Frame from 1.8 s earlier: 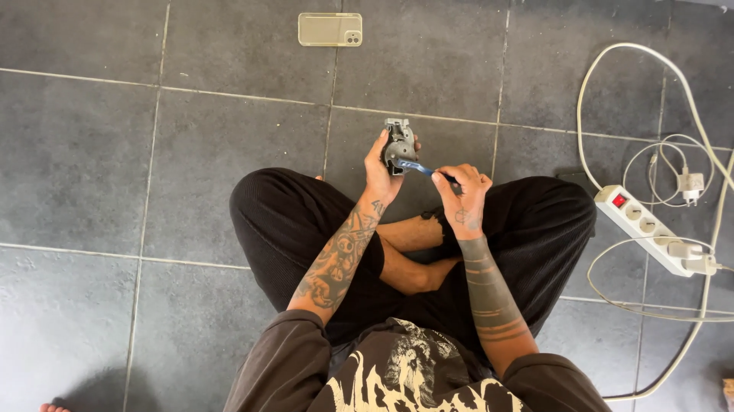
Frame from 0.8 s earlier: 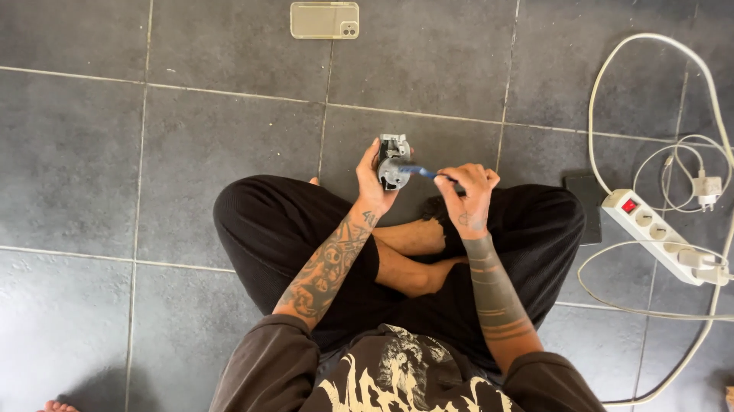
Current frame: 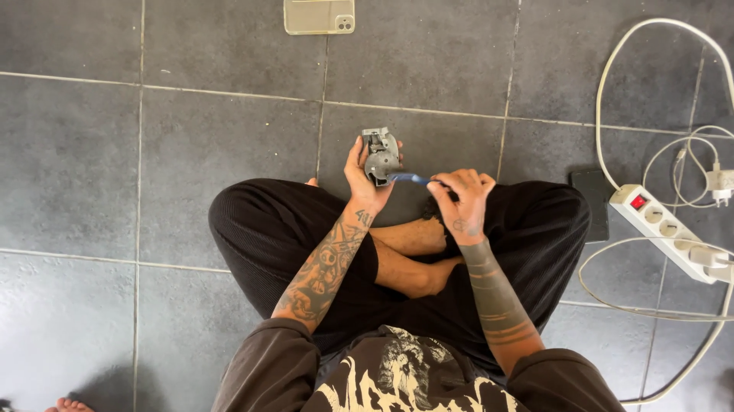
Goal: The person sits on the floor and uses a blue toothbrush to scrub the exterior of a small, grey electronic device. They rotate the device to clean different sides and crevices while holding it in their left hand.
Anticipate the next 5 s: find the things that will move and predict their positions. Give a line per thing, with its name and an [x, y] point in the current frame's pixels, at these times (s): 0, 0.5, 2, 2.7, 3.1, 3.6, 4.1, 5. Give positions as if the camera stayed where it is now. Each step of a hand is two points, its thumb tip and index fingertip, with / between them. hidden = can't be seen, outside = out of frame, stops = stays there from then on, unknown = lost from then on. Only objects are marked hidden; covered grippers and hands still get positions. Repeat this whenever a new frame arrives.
small grey electronic device: [381, 157] [382, 158] [383, 157] [393, 163] [395, 161] [396, 163] [400, 164] [412, 157]
blue toothbrush: [421, 180] [413, 189] [420, 185] [427, 175] [417, 188] [430, 173] [423, 175] [441, 170]
left hand: [360, 136]/[385, 135] [362, 137]/[389, 136] [365, 136]/[390, 136] [375, 139]/[400, 142] [378, 138]/[404, 143] [381, 139]/[403, 143] [383, 139]/[399, 143] [398, 134]/[416, 140]
right hand: [426, 185]/[432, 183] [418, 190]/[425, 187] [426, 187]/[433, 184] [435, 179]/[443, 177] [422, 188]/[428, 185] [435, 176]/[442, 175] [430, 180]/[438, 179] [451, 172]/[453, 175]

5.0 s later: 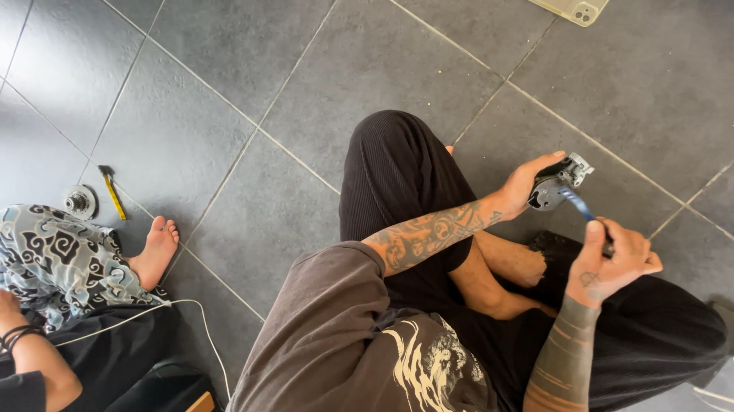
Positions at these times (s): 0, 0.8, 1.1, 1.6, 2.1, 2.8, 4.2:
small grey electronic device: [557, 182] [546, 181] [543, 181] [542, 177] [537, 178] [534, 170] [542, 175]
blue toothbrush: [585, 212] [563, 216] [570, 215] [559, 215] [572, 214] [562, 213] [583, 213]
left hand: [561, 153]/[574, 169] [550, 151]/[560, 166] [547, 150]/[563, 168] [544, 148]/[559, 166] [541, 146]/[557, 164] [536, 140]/[553, 155] [543, 146]/[565, 164]
right hand: [596, 220]/[592, 224] [568, 224]/[575, 225] [575, 221]/[581, 224] [565, 221]/[571, 222] [577, 219]/[584, 222] [565, 218]/[569, 221] [588, 221]/[587, 219]

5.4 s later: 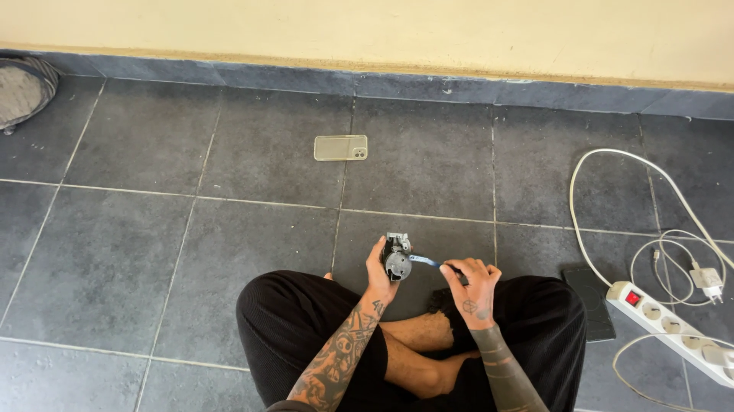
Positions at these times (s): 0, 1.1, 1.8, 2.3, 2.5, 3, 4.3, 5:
blue toothbrush: [436, 263] [422, 277] [427, 275] [431, 270] [434, 267] [423, 277] [429, 270] [434, 267]
right hand: [441, 266]/[445, 268] [425, 280]/[431, 281] [429, 278]/[435, 279] [434, 272]/[441, 274] [436, 270]/[442, 271] [427, 279]/[433, 279] [432, 273]/[436, 275] [437, 271]/[442, 273]

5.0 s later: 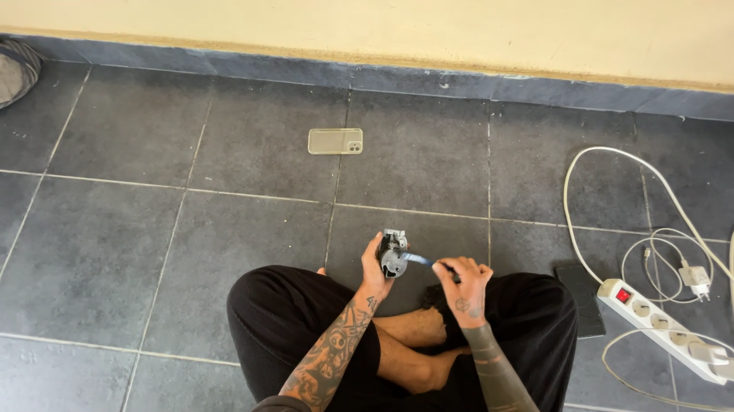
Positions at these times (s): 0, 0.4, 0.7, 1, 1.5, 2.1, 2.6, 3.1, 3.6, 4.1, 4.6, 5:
small grey electronic device: [393, 253] [393, 250] [394, 252] [395, 251] [395, 251] [399, 248] [408, 239] [411, 232] [409, 233] [413, 236] [394, 253] [391, 251]
blue toothbrush: [429, 262] [425, 260] [425, 263] [427, 262] [429, 262] [426, 265] [428, 265] [439, 247] [431, 255] [431, 255] [429, 259] [427, 259]
left hand: [380, 230]/[398, 235] [380, 231]/[398, 235] [381, 232]/[400, 236] [382, 230]/[401, 234] [382, 230]/[400, 235] [386, 229]/[399, 233] [393, 222]/[410, 226] [374, 241]/[384, 236] [368, 239]/[377, 233] [401, 222]/[409, 218] [383, 234]/[397, 237] [380, 230]/[396, 234]
right hand: [431, 266]/[437, 268] [426, 266]/[433, 268] [426, 266]/[434, 268] [430, 263]/[436, 265] [432, 264]/[438, 266] [431, 268]/[437, 267] [434, 266]/[439, 268] [441, 248]/[451, 249] [433, 256]/[443, 257] [440, 257]/[446, 258] [433, 262]/[438, 262] [429, 261]/[437, 260]

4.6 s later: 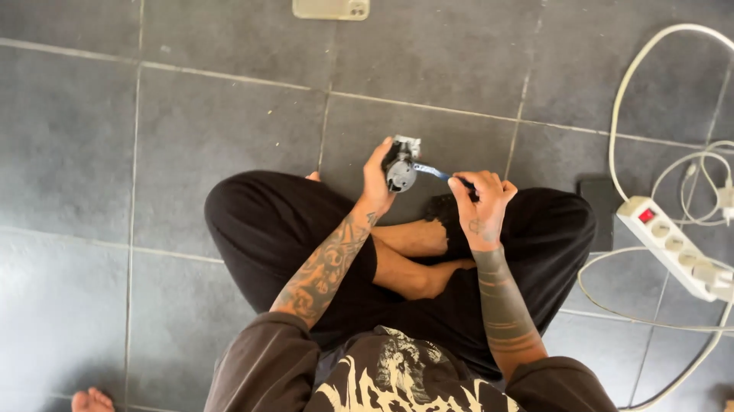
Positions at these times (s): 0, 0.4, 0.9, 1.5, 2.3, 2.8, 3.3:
blue toothbrush: [444, 176] [441, 176] [443, 174] [440, 175] [431, 176] [462, 157] [457, 161]
right hand: [448, 180]/[454, 181] [444, 178]/[453, 178] [442, 180]/[450, 179] [443, 178]/[446, 178] [436, 179]/[440, 181] [472, 161]/[470, 162] [467, 164]/[464, 168]

